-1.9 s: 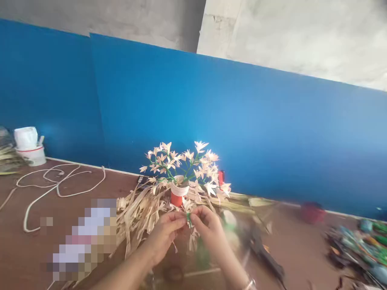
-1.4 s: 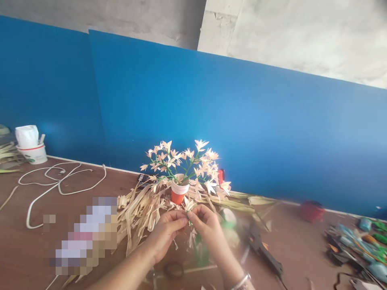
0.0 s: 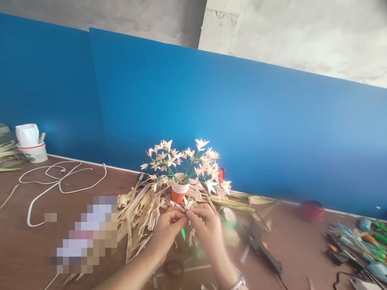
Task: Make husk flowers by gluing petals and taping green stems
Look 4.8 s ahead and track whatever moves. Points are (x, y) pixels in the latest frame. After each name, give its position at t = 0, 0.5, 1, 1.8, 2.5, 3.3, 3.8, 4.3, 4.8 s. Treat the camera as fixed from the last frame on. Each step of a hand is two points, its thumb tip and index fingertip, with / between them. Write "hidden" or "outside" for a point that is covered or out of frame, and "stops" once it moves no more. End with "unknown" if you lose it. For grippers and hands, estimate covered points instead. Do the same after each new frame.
green tape strip: (184, 232) (186, 233) (181, 224) (182, 226) (184, 222) (192, 225) (190, 225) (190, 218) (190, 219)
left hand: (189, 216)/(189, 224) (191, 219)/(190, 225) (174, 200)/(170, 206) (178, 204)/(180, 212) (186, 217)/(184, 215) (188, 211)/(185, 215) (187, 214)/(186, 215) (192, 219)/(191, 221) (191, 223)/(192, 222)
right hand: (189, 211)/(187, 215) (191, 213)/(189, 219) (193, 209)/(195, 218) (193, 209)/(194, 217) (193, 210)/(194, 217) (193, 208)/(190, 205) (190, 213)/(188, 213) (191, 212)/(189, 216) (191, 214)/(190, 218)

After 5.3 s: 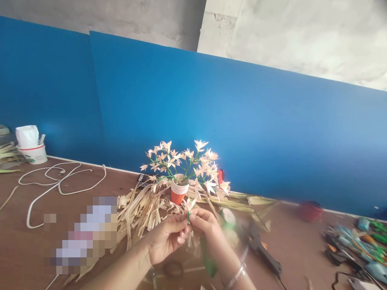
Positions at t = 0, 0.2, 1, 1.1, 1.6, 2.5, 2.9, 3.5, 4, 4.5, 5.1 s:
husk flower sprig with stem: (190, 207) (191, 210) (193, 208) (191, 208) (192, 211) (192, 207) (190, 206) (191, 207) (185, 207) (179, 204) (183, 208)
left hand: (189, 223)/(192, 221) (189, 228)/(192, 225) (193, 222)/(188, 223) (191, 219)/(188, 224) (191, 227)/(192, 226) (186, 221)/(188, 219) (191, 218)/(190, 224) (190, 215)/(189, 217) (188, 213)/(187, 213) (183, 208)/(182, 212) (186, 213)/(184, 213)
right hand: (190, 215)/(188, 218) (190, 220)/(189, 222) (190, 215)/(192, 217) (188, 215)/(190, 218) (190, 221)/(193, 228) (187, 215)/(187, 218) (190, 215)/(189, 216) (190, 216)/(190, 217) (184, 216)/(184, 218) (186, 216)/(186, 229) (190, 225)/(186, 217)

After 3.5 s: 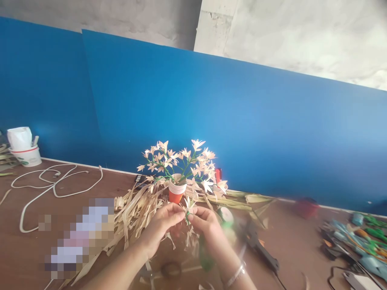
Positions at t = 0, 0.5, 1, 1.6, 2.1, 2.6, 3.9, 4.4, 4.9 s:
husk flower sprig with stem: (189, 206) (183, 207) (177, 204) (181, 208) (180, 213) (181, 212) (183, 216) (184, 212) (184, 216)
green tape strip: (188, 217) (190, 219) (182, 217) (187, 220) (184, 249) (183, 230) (181, 233) stops
left hand: (187, 215)/(187, 216) (185, 213)/(185, 213) (181, 208)/(180, 212) (184, 213)/(181, 213) (184, 229)/(183, 212) (185, 216)/(186, 215) (187, 217)/(183, 225) (187, 214)/(185, 218) (185, 218)/(187, 226)
right hand: (187, 216)/(188, 217) (182, 216)/(182, 218) (184, 216)/(184, 229) (188, 225)/(184, 217) (193, 230)/(180, 226) (190, 214)/(186, 215) (184, 224)/(182, 226) (191, 218)/(187, 218) (186, 227)/(188, 231)

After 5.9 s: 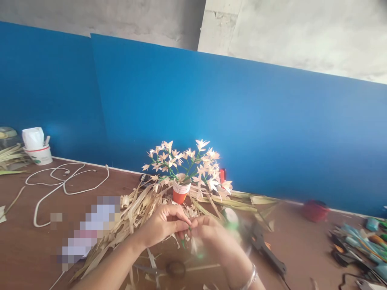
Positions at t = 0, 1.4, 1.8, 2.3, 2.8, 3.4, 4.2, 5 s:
husk flower sprig with stem: (189, 223) (188, 213) (186, 216) (186, 219) (187, 214) (188, 211) (186, 218) (186, 216)
green tape strip: (187, 234) (183, 236) (183, 235) (183, 233) (179, 232) (182, 232) stops
left hand: (190, 226)/(191, 226) (189, 217)/(188, 215) (188, 218)/(187, 217) (187, 218)/(186, 219) (186, 210)/(182, 214) (187, 214)/(188, 212) (187, 220)/(185, 223) (187, 218)/(186, 222)
right hand: (190, 233)/(189, 234) (193, 219)/(188, 224) (184, 225)/(187, 231) (185, 227)/(186, 229) (188, 224)/(187, 209) (194, 214)/(189, 217) (186, 226)/(183, 233) (186, 225)/(187, 230)

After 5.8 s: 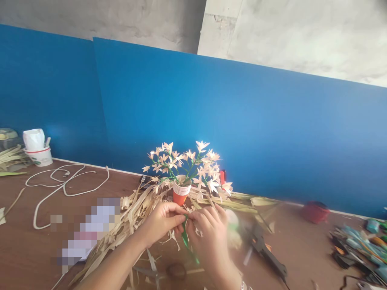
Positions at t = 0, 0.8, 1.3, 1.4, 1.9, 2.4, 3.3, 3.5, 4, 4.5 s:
green tape strip: (186, 238) (184, 234) (186, 230) (187, 230) (186, 214) (190, 218) (187, 216) (187, 217) (189, 225) (190, 221)
left hand: (190, 218)/(190, 217) (190, 213)/(189, 224) (188, 216)/(188, 219) (187, 216)/(188, 219) (186, 212)/(185, 219) (192, 216)/(187, 222) (187, 212)/(185, 211) (184, 212)/(185, 202) (185, 216)/(188, 202) (191, 218)/(192, 221)
right hand: (193, 219)/(188, 222) (194, 217)/(189, 221) (193, 217)/(188, 220) (192, 218)/(188, 221) (188, 221)/(184, 226) (191, 220)/(189, 225) (190, 217)/(193, 220) (188, 218)/(192, 222) (189, 213)/(186, 214) (189, 214)/(188, 215)

